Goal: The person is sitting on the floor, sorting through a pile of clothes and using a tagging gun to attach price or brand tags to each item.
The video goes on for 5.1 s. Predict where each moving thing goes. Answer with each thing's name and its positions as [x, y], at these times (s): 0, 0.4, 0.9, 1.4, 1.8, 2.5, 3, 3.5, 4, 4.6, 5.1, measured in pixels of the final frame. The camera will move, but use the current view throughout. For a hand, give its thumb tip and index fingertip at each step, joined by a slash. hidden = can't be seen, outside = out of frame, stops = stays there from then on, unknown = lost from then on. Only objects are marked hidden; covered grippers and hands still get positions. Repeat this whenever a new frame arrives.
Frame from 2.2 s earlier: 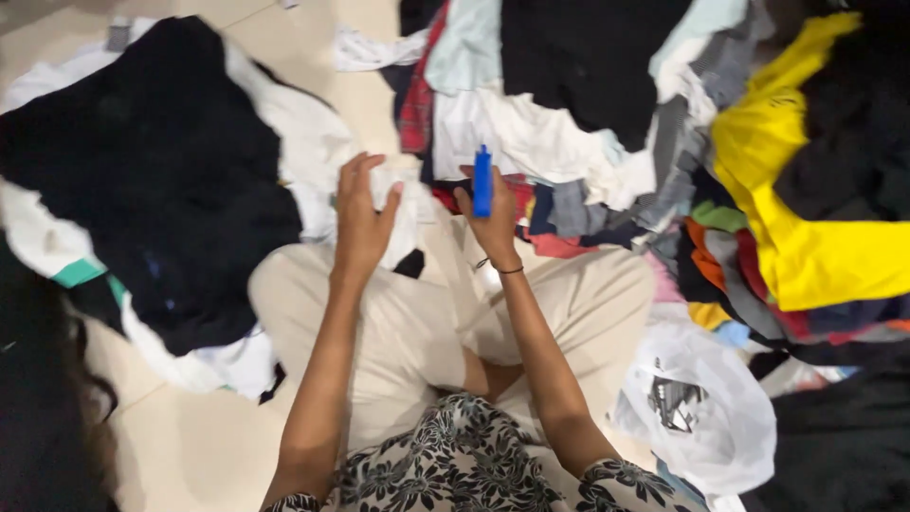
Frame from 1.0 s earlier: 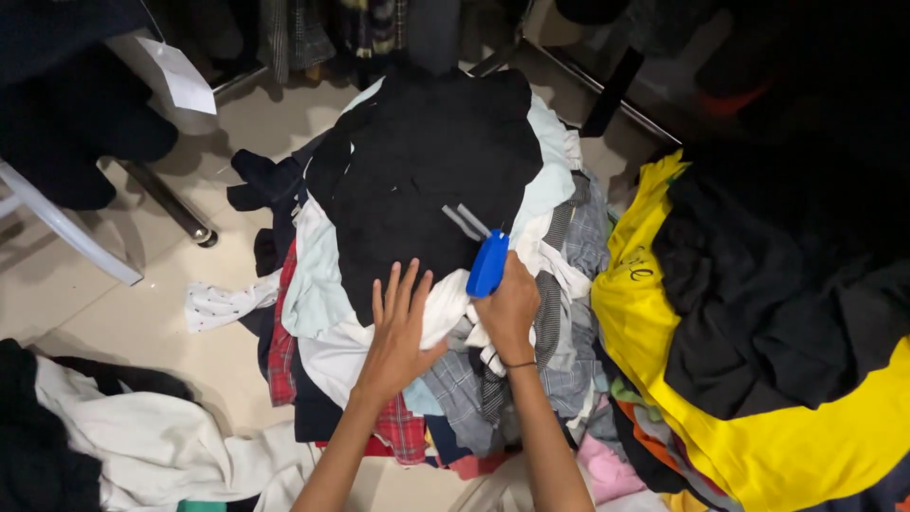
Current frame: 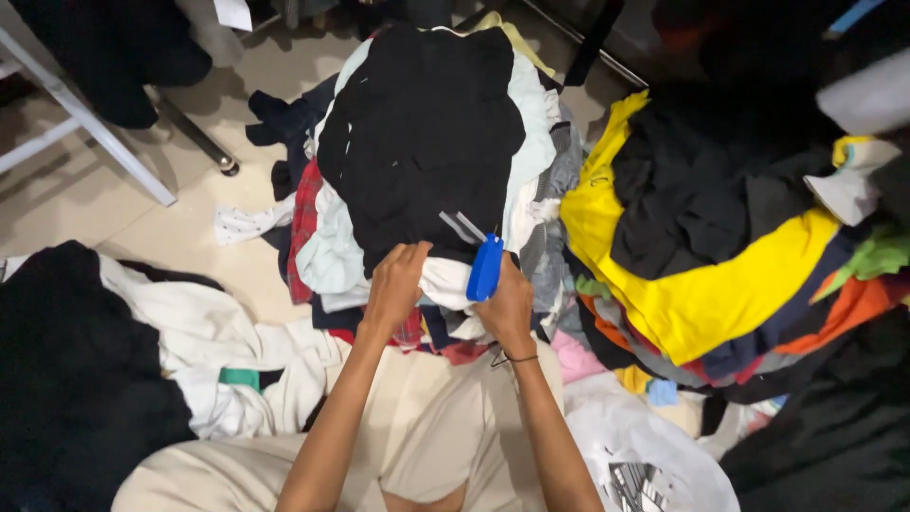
blue tagging gun: [485, 269] [514, 384] [533, 492] [517, 323] [542, 354] [476, 319] [571, 309] [513, 320] [551, 301] [545, 342] [675, 485]
black shirt: [421, 146] [437, 241] [431, 331] [412, 327] [416, 326] [431, 397] [448, 388] [441, 392] [446, 377] [446, 383] [427, 355]
pale blue shirt: [330, 242] [537, 240] [535, 296] [422, 247] stops
white garment: [446, 284] [467, 398] [475, 511] outside stops
left hand: [409, 284]/[430, 247] [421, 389]/[451, 371] [418, 504]/[451, 465] [458, 410]/[437, 347] [467, 429]/[466, 409] [393, 340]/[359, 327] [355, 298]/[358, 293] [398, 322]/[397, 297] [383, 306]/[365, 276] [425, 340]/[417, 307] [611, 439]/[624, 403]
right hand: [474, 283]/[486, 265] [509, 410]/[511, 377] outside/[515, 488] [484, 334]/[517, 329] [517, 377]/[531, 351] [456, 350]/[491, 318] [560, 328]/[580, 311] [510, 340]/[523, 318] [534, 320]/[570, 292] [531, 356]/[549, 345] [652, 492]/[664, 472]

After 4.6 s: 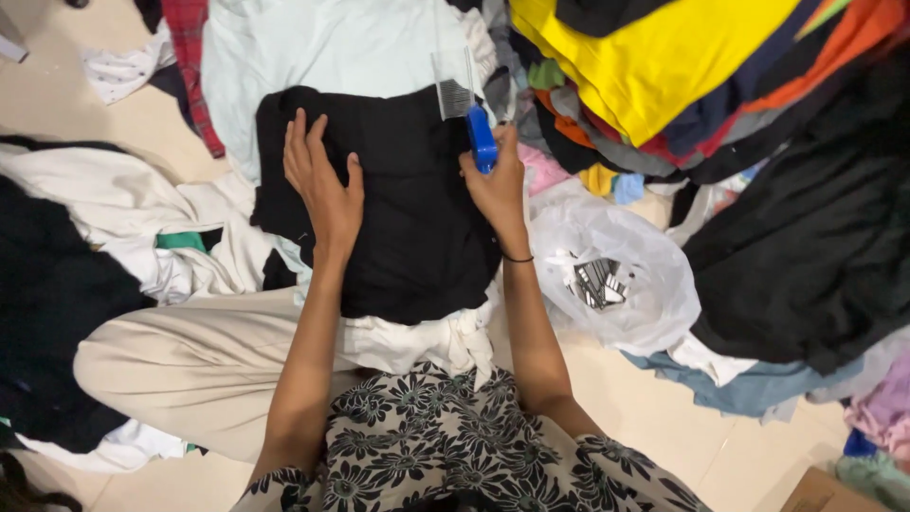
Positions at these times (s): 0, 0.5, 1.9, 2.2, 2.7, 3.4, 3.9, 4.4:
blue tagging gun: [482, 138] [620, 259] [654, 300] [650, 302] [638, 284] [491, 246] [437, 243] [432, 201]
black shirt: [398, 206] [375, 182] stops
black-and-white striped tag: hidden hidden hidden [613, 274] [596, 260] [435, 226] [402, 248] [400, 202]
left hand: [351, 156]/[326, 116] [551, 223]/[562, 183] [598, 271]/[602, 262] [603, 263]/[603, 256] [598, 240]/[588, 228] [425, 217]/[427, 210] [390, 235]/[396, 230] [376, 194]/[378, 182]
right hand: [470, 156]/[488, 140] [597, 268]/[610, 249] [643, 314]/[648, 283] [635, 313]/[634, 289] [603, 286]/[603, 273] [455, 255]/[455, 230] [401, 259]/[417, 223] [412, 214]/[404, 211]

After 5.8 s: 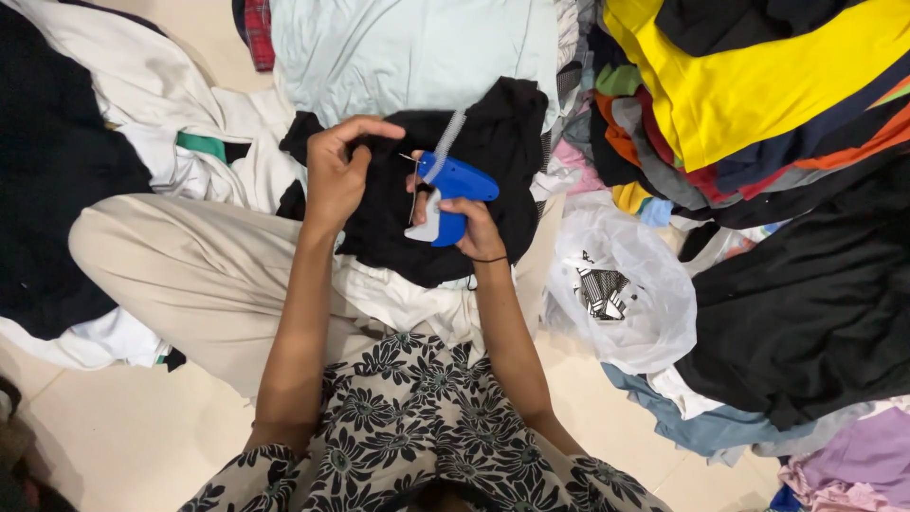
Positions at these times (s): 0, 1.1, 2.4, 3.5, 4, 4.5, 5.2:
left hand: [365, 154]/[403, 135] [363, 144]/[370, 127] [374, 159]/[377, 149] [360, 160]/[357, 155] [377, 162]/[374, 155] [377, 163]/[376, 155] [384, 160]/[383, 156]
right hand: [441, 207]/[417, 153] [446, 205]/[418, 151] [426, 185]/[414, 159] [429, 202]/[400, 172] [421, 196]/[414, 182] [416, 192]/[411, 182] [413, 189]/[409, 183]

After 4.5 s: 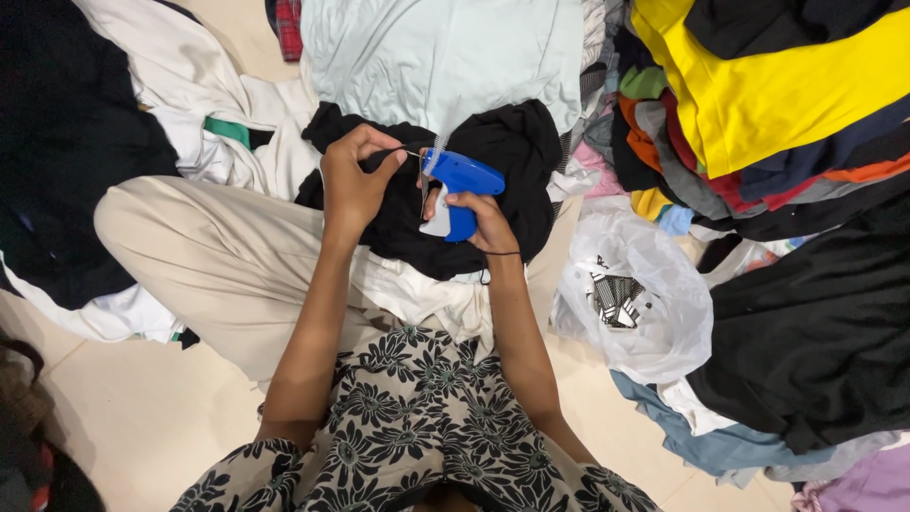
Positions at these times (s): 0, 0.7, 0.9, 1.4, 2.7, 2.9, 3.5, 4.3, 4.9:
left hand: [399, 157]/[398, 149] [406, 155]/[406, 151] [411, 155]/[413, 153] [416, 145]/[411, 146] [425, 149]/[430, 144] [420, 157]/[428, 140] [421, 158]/[431, 146] [422, 152]/[432, 144] [415, 149]/[420, 130]
right hand: [436, 188]/[431, 178] [432, 184]/[429, 179] [431, 183]/[433, 171] [438, 192]/[445, 175] [432, 180]/[441, 172] [429, 187]/[437, 172] [426, 178]/[427, 186] [429, 175]/[428, 217] [431, 173]/[427, 188]

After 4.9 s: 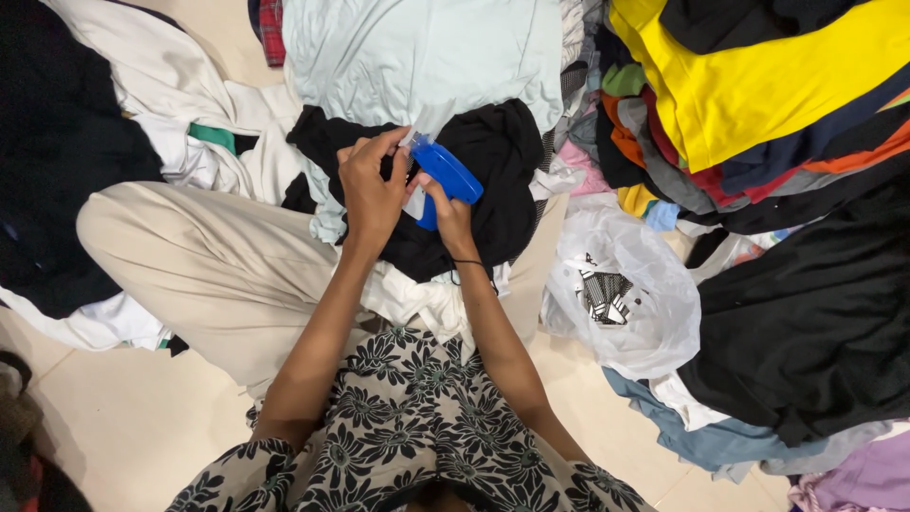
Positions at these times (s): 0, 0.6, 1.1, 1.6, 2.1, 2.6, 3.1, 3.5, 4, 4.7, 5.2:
blue tagging gun: [444, 174] [444, 174] [443, 177] [445, 178] [444, 177] [441, 180] [440, 179] [439, 180] [443, 186] [486, 145] [487, 116]
black-and-white striped tag: hidden [400, 164] [395, 150] [380, 153] [383, 156] [382, 157] [383, 156] [383, 157] [379, 154] [369, 144] [364, 145]
left hand: [404, 150]/[409, 131] [401, 151]/[403, 136] [391, 139]/[390, 124] [373, 136]/[375, 123] [376, 144]/[375, 136] [374, 143]/[375, 138] [375, 141]/[376, 137] [374, 141]/[375, 137] [369, 141]/[367, 136] [351, 123]/[355, 119] [357, 116]/[358, 116]
right hand: [421, 174]/[418, 189] [413, 174]/[407, 191] [410, 176]/[404, 194] [417, 178]/[406, 197] [417, 177]/[405, 196] [414, 178]/[405, 199] [414, 181]/[406, 203] [411, 182]/[403, 202] [410, 184]/[403, 199] [454, 149]/[453, 146] [492, 134]/[493, 116]

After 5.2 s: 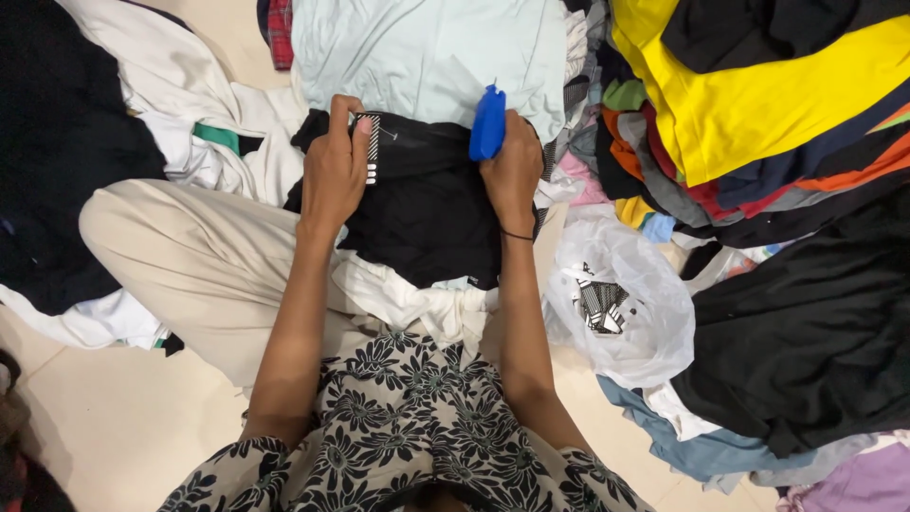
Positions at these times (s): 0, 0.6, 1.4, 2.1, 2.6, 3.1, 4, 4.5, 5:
blue tagging gun: [488, 124] [549, 112] [528, 139] [547, 120] [504, 104] [412, 95] [207, 78] outside outside
black shirt: [419, 202] [425, 204] [410, 200] [392, 180] [340, 195] [267, 235] [96, 291] outside outside
black-and-white striped tag: [368, 148] [382, 185] [374, 189] [356, 176] [307, 199] [232, 243] [56, 308] outside outside
left hand: [362, 119]/[363, 120] [347, 199]/[347, 181] [289, 201]/[279, 137] [263, 140]/[231, 102] [195, 164]/[153, 134] [94, 235]/[55, 214] outside outside outside
right hand: [493, 141]/[494, 124] [528, 132]/[534, 132] [496, 178]/[507, 129] [504, 137]/[522, 111] [462, 119]/[485, 102] [383, 126]/[396, 109] [193, 120]/[214, 98] outside outside

